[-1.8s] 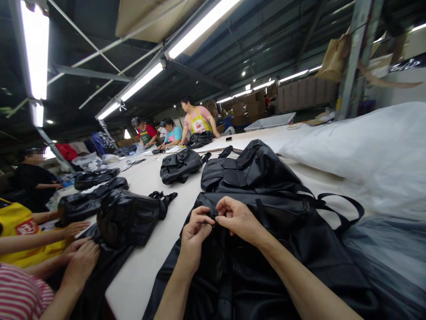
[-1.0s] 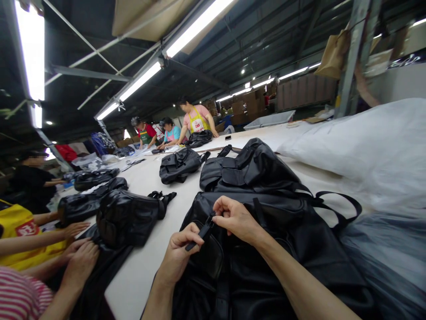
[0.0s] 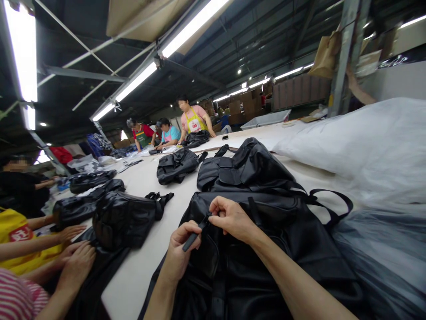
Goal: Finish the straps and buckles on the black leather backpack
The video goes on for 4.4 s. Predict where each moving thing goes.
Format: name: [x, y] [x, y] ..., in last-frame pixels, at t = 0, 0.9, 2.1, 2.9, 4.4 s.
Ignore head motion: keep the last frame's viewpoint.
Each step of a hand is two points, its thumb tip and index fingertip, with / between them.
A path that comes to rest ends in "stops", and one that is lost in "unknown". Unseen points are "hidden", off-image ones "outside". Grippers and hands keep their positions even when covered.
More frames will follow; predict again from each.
black leather buckle strap: [197, 231] [205, 230] [202, 226] [207, 216] [204, 221]
left hand: [199, 238]/[199, 234] [204, 229]/[206, 225] [204, 228]/[203, 227] [206, 222]/[203, 223] [205, 226]/[212, 229]
right hand: [212, 220]/[211, 215] [213, 221]/[211, 216] [213, 222]/[209, 217] [213, 222]/[210, 218] [198, 214]/[206, 214]

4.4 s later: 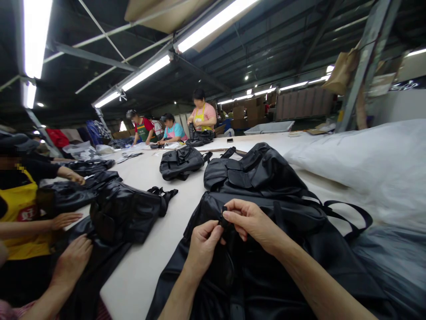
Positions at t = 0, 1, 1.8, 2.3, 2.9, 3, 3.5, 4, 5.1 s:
left hand: [223, 226]/[228, 230] [221, 226]/[229, 226] [224, 225]/[225, 228] [223, 226]/[221, 233] [225, 225]/[225, 223] [224, 224]/[223, 225] [225, 220]/[218, 230] [215, 212]/[223, 225] [223, 219]/[222, 227]
right hand: [222, 213]/[225, 214] [223, 220]/[226, 214] [223, 222]/[223, 217] [227, 225]/[224, 219] [227, 223]/[224, 219] [228, 217]/[226, 218] [231, 212]/[226, 206] [266, 178]/[258, 177] [232, 207]/[228, 194]

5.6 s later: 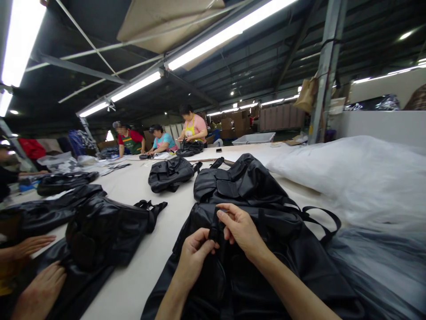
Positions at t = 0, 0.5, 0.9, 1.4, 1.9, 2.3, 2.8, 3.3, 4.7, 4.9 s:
black leather buckle strap: [215, 228] [217, 228] [213, 231] [213, 239] [214, 227] [213, 229] [209, 229] [204, 238] [203, 242] [203, 248]
left hand: [216, 241]/[217, 244] [218, 242]/[219, 244] [215, 239]/[209, 234] [208, 256]/[209, 256] [211, 241]/[210, 249] [211, 240]/[207, 252] [210, 240]/[211, 247] [207, 244]/[207, 246] [207, 256]/[210, 250] [205, 253]/[210, 252]
right hand: [218, 211]/[216, 208] [219, 216]/[216, 206] [217, 222]/[211, 220] [222, 223]/[212, 217] [217, 240]/[202, 229] [213, 243]/[204, 229] [211, 233]/[213, 239] [197, 263]/[197, 268] [211, 240]/[204, 246] [213, 239]/[209, 247]

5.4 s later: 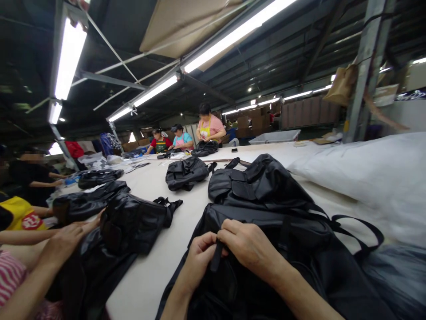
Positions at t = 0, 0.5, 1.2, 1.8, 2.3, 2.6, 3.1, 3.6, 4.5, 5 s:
black leather buckle strap: [217, 252] [223, 243] [214, 262] [224, 234] stops
black leather buckle strap: [284, 236] [284, 236] [297, 234] [282, 238] [292, 249] [291, 244] [288, 250] [296, 262] [295, 265] [297, 267]
left hand: [222, 249]/[225, 253] [226, 258]/[228, 276] [233, 285]/[240, 281] [283, 258]/[282, 260] [296, 272]/[294, 280] [289, 258]/[279, 259] [295, 272]/[282, 245] [294, 274]/[288, 257] [293, 279]/[296, 275] [302, 284]/[286, 267]
right hand: [225, 240]/[225, 245] [230, 228]/[228, 234] [297, 214]/[300, 225] [295, 248]/[280, 233] [293, 239]/[287, 238] [290, 247]/[297, 255] [293, 250]/[305, 265] [295, 246]/[299, 249] [295, 238]/[310, 257] [292, 251]/[304, 267]

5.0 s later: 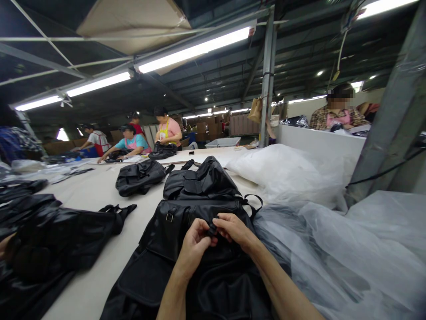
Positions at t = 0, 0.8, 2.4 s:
black leather buckle strap: [213, 229] [211, 239] [204, 220]
left hand: [214, 238]/[208, 232] [212, 264]/[215, 260] [204, 237]/[198, 215]
right hand: [212, 221]/[219, 229] [213, 215]/[215, 225] [212, 219]/[202, 215]

